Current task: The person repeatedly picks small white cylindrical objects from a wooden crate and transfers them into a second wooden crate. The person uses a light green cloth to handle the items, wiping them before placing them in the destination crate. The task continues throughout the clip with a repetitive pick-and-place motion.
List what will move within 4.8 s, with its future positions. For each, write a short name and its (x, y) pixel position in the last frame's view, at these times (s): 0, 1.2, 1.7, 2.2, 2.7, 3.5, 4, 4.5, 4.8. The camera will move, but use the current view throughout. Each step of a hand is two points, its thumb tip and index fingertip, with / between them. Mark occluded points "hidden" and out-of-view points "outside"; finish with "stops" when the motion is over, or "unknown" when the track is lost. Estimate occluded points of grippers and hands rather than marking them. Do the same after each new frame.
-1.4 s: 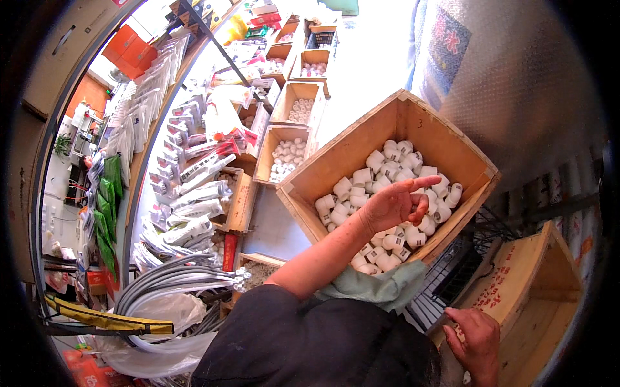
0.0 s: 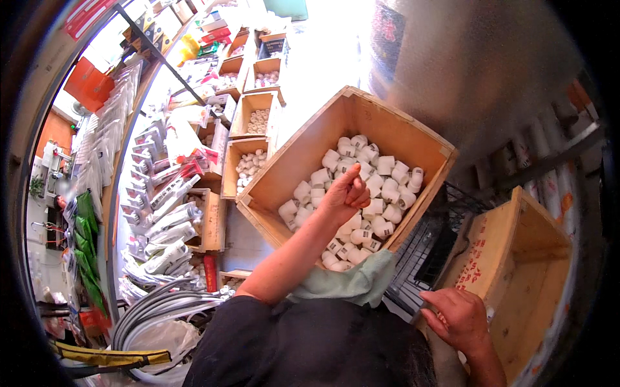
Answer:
white plastic pipe elbow: hidden (514, 249) (498, 254) (510, 248) (519, 244) (453, 287) (425, 300) (371, 221) (340, 211)
left hand: (352, 164)/(354, 189) (352, 164)/(348, 189) (352, 164)/(350, 188) (350, 163)/(348, 190) (356, 165)/(356, 191) (431, 314)/(465, 253) (416, 311)/(442, 284) (368, 236)/(376, 211) (338, 223)/(339, 206)
right hand: (427, 313)/(428, 296) (520, 263)/(525, 247) (498, 260)/(503, 243) (505, 244)/(500, 238) (515, 251)/(521, 238) (461, 315)/(469, 295) (437, 317)/(441, 297) (437, 315)/(442, 290) (436, 314)/(439, 293)

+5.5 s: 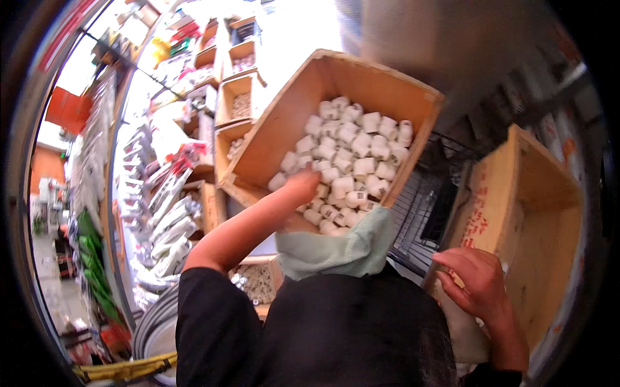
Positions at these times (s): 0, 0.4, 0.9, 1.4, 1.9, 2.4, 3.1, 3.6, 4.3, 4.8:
white plastic pipe elbow: hidden hidden hidden hidden (553, 200) (438, 282) (333, 191) (339, 190) hidden hidden
left hand: (314, 194)/(317, 180) (304, 200)/(309, 179) (311, 189)/(306, 176) (321, 169)/(317, 163) (341, 160)/(343, 150) (427, 305)/(460, 257) (327, 206)/(333, 184) (323, 201)/(328, 197) (317, 196)/(327, 190) (322, 190)/(322, 180)
right hand: (445, 275)/(442, 256) (528, 217)/(530, 203) (469, 257)/(477, 245) (484, 250)/(489, 239) (552, 230)/(560, 193) (455, 296)/(452, 279) (450, 271)/(452, 237) (453, 267)/(448, 244) (451, 269)/(447, 249) (524, 220)/(527, 202)

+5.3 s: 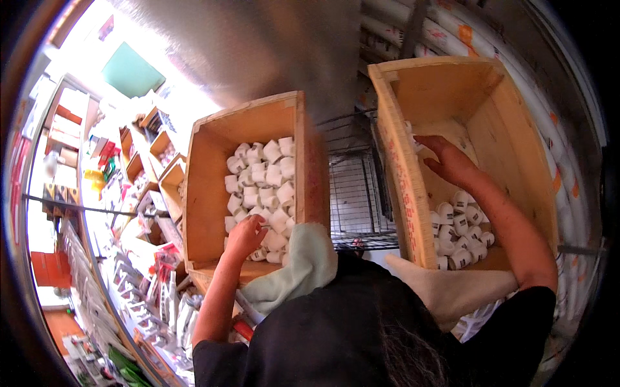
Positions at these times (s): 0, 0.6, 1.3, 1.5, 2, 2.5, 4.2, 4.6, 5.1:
white plastic pipe elbow: (413, 140) (415, 135) (421, 119) (312, 226) (272, 234) (261, 240) hidden hidden hidden
white plastic pipe elbow: hidden hidden hidden hidden hidden hidden (472, 195) (475, 190) (482, 155)
left hand: (266, 229)/(262, 222) (260, 217)/(256, 211) (276, 221)/(262, 182) (295, 261)/(291, 202) (272, 249)/(271, 227) (261, 260)/(265, 250) (259, 241)/(256, 240) (259, 238)/(255, 236) (256, 226)/(255, 222)
right hand: (430, 163)/(422, 139) (440, 136)/(438, 125) (454, 157)/(451, 139) (352, 246)/(338, 239) (335, 246)/(316, 210) (339, 252)/(313, 227) (473, 179)/(471, 165) (480, 196)/(476, 180) (492, 163)/(483, 142)

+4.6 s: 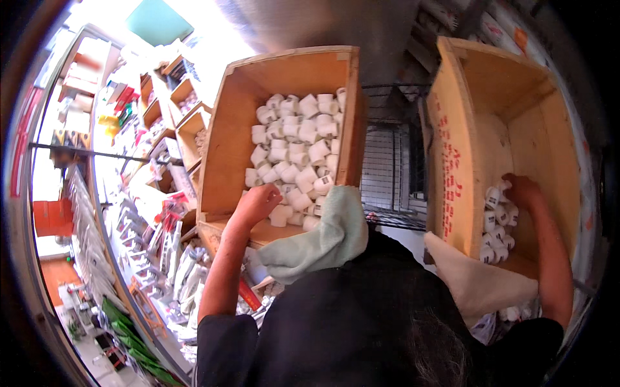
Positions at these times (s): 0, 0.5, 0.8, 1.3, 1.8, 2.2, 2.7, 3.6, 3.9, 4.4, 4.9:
white plastic pipe elbow: (504, 189) (518, 155) (525, 130) (425, 229) (302, 195) (313, 209) (308, 208) hidden hidden hidden hidden
white plastic pipe elbow: hidden hidden hidden hidden hidden hidden (494, 194) (498, 184) (499, 182) (533, 126) (411, 194)
left hand: (280, 198)/(276, 195) (281, 184)/(279, 179) (318, 182)/(317, 151) (403, 251)/(414, 195) (304, 201)/(287, 195) (311, 218)/(293, 214) (311, 216)/(293, 209) (322, 214)/(313, 202) (318, 213)/(311, 195) (355, 165)/(350, 120) (387, 210)/(394, 163)
right hand: (508, 196)/(506, 179) (526, 167)/(521, 143) (537, 160)/(533, 110) (448, 257)/(436, 203) (476, 222)/(469, 172) (487, 190)/(483, 160) (505, 172)/(502, 152) (495, 204)/(494, 184) (502, 192)/(500, 173) (546, 153)/(544, 113) (449, 224)/(442, 163)

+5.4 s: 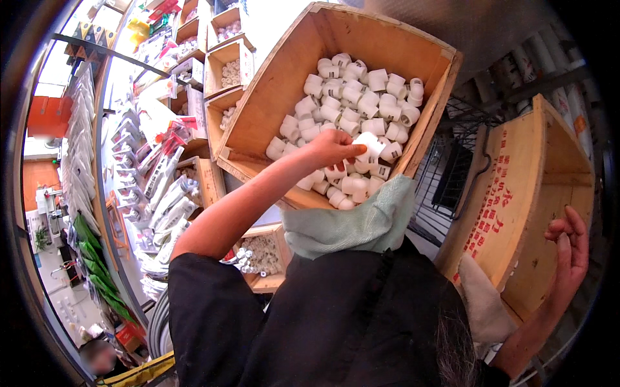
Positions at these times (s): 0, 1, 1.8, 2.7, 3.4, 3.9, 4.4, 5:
white plastic pipe elbow: (368, 148) (375, 177) stops
left hand: (368, 150)/(355, 157) (376, 171)/(371, 153) (382, 221)/(383, 193) (447, 145)/(438, 94) (441, 142)/(425, 92) (433, 146)/(424, 110) stops
right hand: (563, 236)/(568, 209) (516, 235)/(538, 188) (513, 239)/(539, 186) (511, 232)/(536, 185) (511, 235)/(539, 185) stops

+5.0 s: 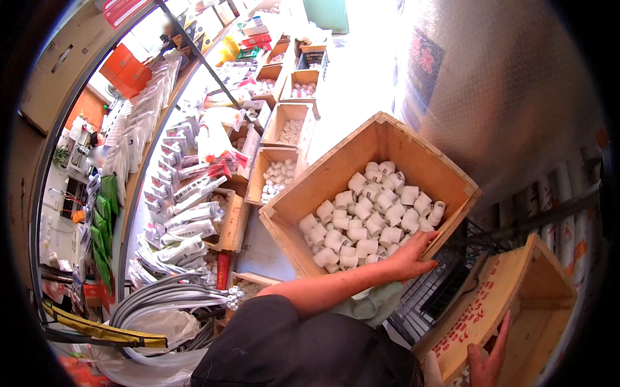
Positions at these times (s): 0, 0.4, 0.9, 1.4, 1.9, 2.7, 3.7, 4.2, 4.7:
left hand: (433, 264)/(437, 232) (433, 264)/(437, 230) (433, 264)/(438, 231) (433, 265)/(438, 231) (332, 185)/(332, 144) (207, 220)/(215, 215) (342, 285)/(341, 287) (334, 290)/(334, 292) (333, 288)/(333, 289)

